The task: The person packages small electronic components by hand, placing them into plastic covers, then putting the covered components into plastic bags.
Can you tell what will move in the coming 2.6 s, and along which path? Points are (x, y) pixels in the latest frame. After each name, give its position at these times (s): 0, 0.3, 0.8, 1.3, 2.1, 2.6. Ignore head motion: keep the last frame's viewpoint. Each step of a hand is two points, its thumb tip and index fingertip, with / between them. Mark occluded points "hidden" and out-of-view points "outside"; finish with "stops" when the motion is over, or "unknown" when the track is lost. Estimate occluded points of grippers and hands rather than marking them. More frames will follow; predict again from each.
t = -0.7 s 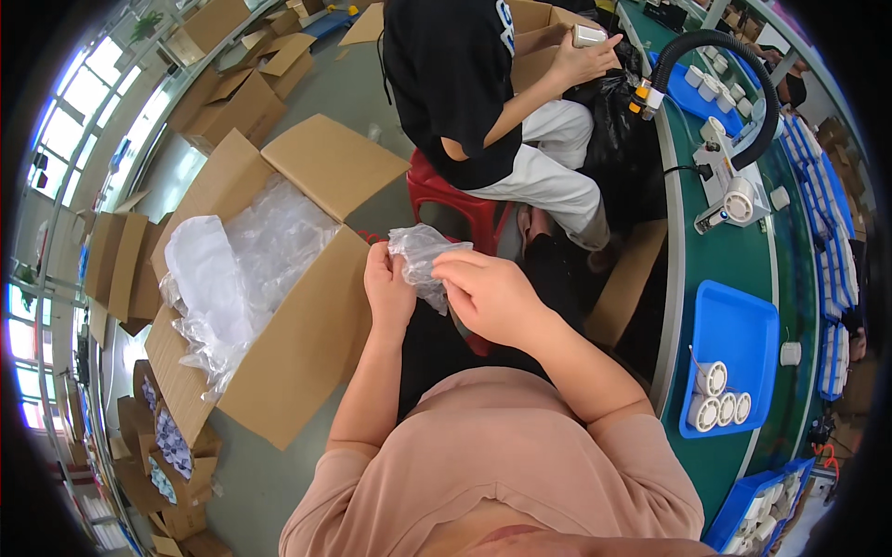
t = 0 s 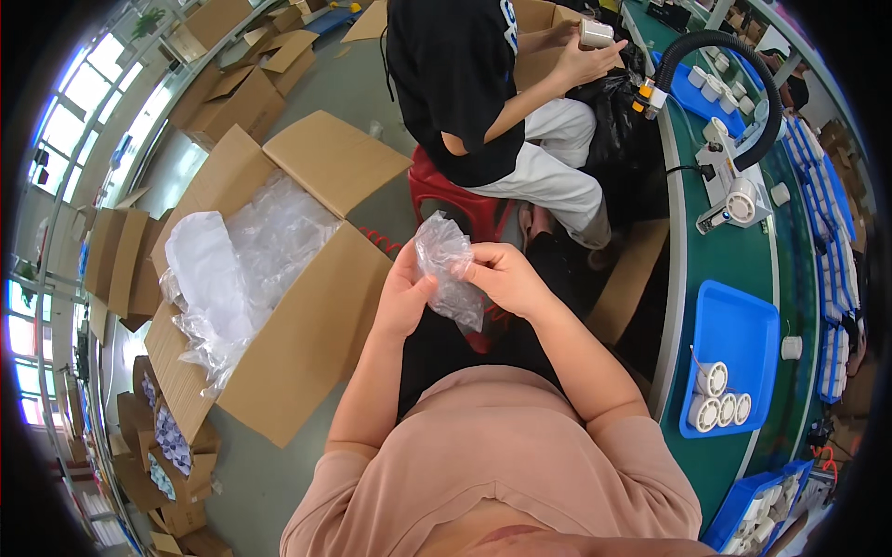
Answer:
clear plastic bag: (447, 270) (445, 268) (336, 216) (296, 214) (292, 216) (352, 238)
round clear plastic cover: hidden (464, 258) (525, 213) (585, 155) (599, 153) (611, 146)
left hand: (432, 265)/(431, 233) (427, 260)/(429, 247) (301, 221)/(299, 220) (295, 219)/(292, 217) (261, 214)/(255, 210) (515, 238)/(529, 218)
right hand: (457, 271)/(451, 271) (461, 270)/(452, 265) (555, 204)/(548, 202) (587, 150)/(597, 150) (592, 146)/(630, 138) (593, 133)/(623, 132)

